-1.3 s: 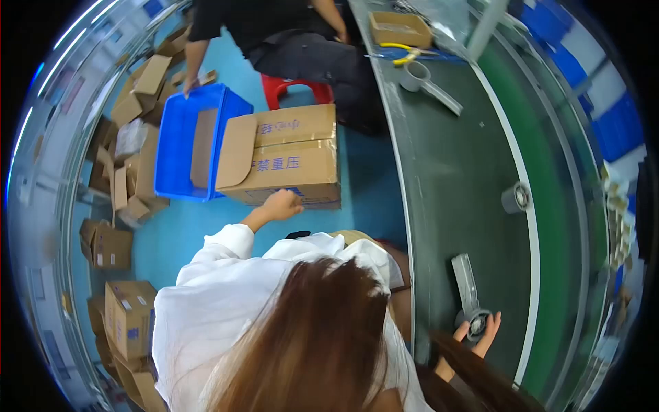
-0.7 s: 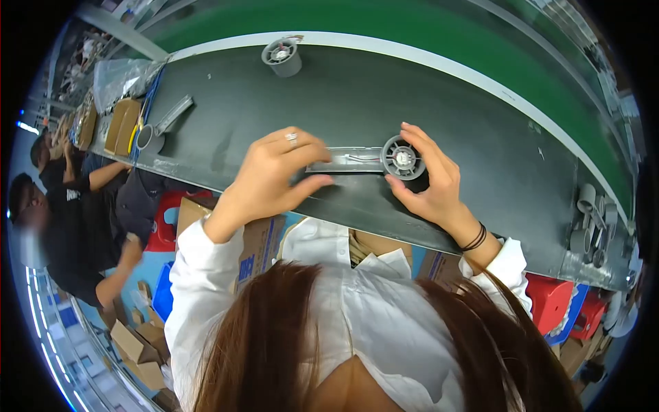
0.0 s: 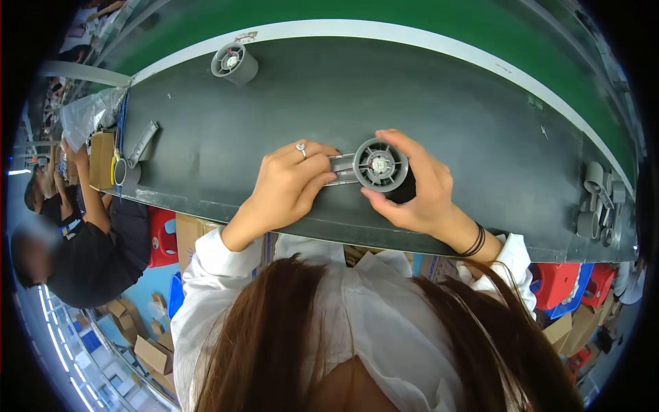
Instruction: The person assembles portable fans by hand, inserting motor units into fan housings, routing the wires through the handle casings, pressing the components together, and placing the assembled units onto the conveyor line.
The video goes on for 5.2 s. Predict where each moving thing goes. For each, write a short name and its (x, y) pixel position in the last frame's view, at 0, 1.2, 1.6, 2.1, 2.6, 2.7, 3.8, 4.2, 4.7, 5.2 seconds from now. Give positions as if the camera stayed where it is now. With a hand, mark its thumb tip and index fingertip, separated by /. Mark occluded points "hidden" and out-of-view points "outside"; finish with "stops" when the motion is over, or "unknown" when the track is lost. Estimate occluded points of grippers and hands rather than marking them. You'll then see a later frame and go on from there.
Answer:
gray fan housing with motor fitted: (360, 167) (381, 142) (361, 33) outside outside stops
empty gray fan housing with handle: (136, 157) (136, 157) (136, 157) (136, 157) (136, 157) (136, 157) (136, 155) (153, 156) (180, 164) (229, 167)
gray cylindrical motor unit: (235, 64) (235, 64) (235, 64) (235, 64) (235, 64) (235, 64) (235, 64) (238, 61) (355, 152) (378, 142)
left hand: (333, 175)/(328, 170) (324, 137)/(314, 133) (312, 16)/(303, 24) outside outside (179, 28)/(182, 28) (163, 170)/(154, 161) (192, 186)/(176, 163) (223, 203)/(203, 150) (247, 175)/(254, 144)
right hand: (368, 187)/(383, 134) (388, 161)/(396, 121) (400, 159)/(407, 118) (406, 155)/(416, 126) (397, 164)/(403, 138) (393, 166)/(395, 140) (219, 69)/(245, 19) (227, 78)/(224, 58) (344, 167)/(313, 126) (377, 142)/(379, 82)

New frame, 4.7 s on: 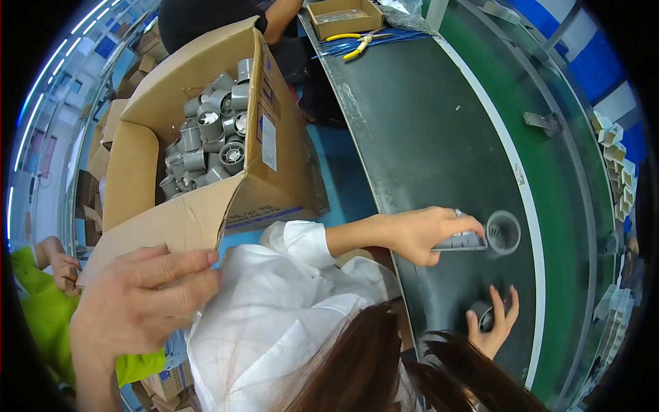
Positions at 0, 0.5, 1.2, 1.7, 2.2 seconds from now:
empty gray fan housing with handle: (482, 237) (465, 253) (464, 255) (475, 270) (472, 278)
gray cylindrical motor unit: (482, 316) (487, 322) (493, 329) (488, 338) (486, 341)
left hand: (435, 254)/(481, 237) (440, 244)/(468, 247) (453, 268)/(472, 254) (458, 276)/(481, 261) (459, 285)/(481, 269)
right hand: (473, 316)/(493, 291) (482, 316)/(516, 304) (490, 320)/(516, 315) (484, 332)/(514, 324) (480, 332)/(509, 327)

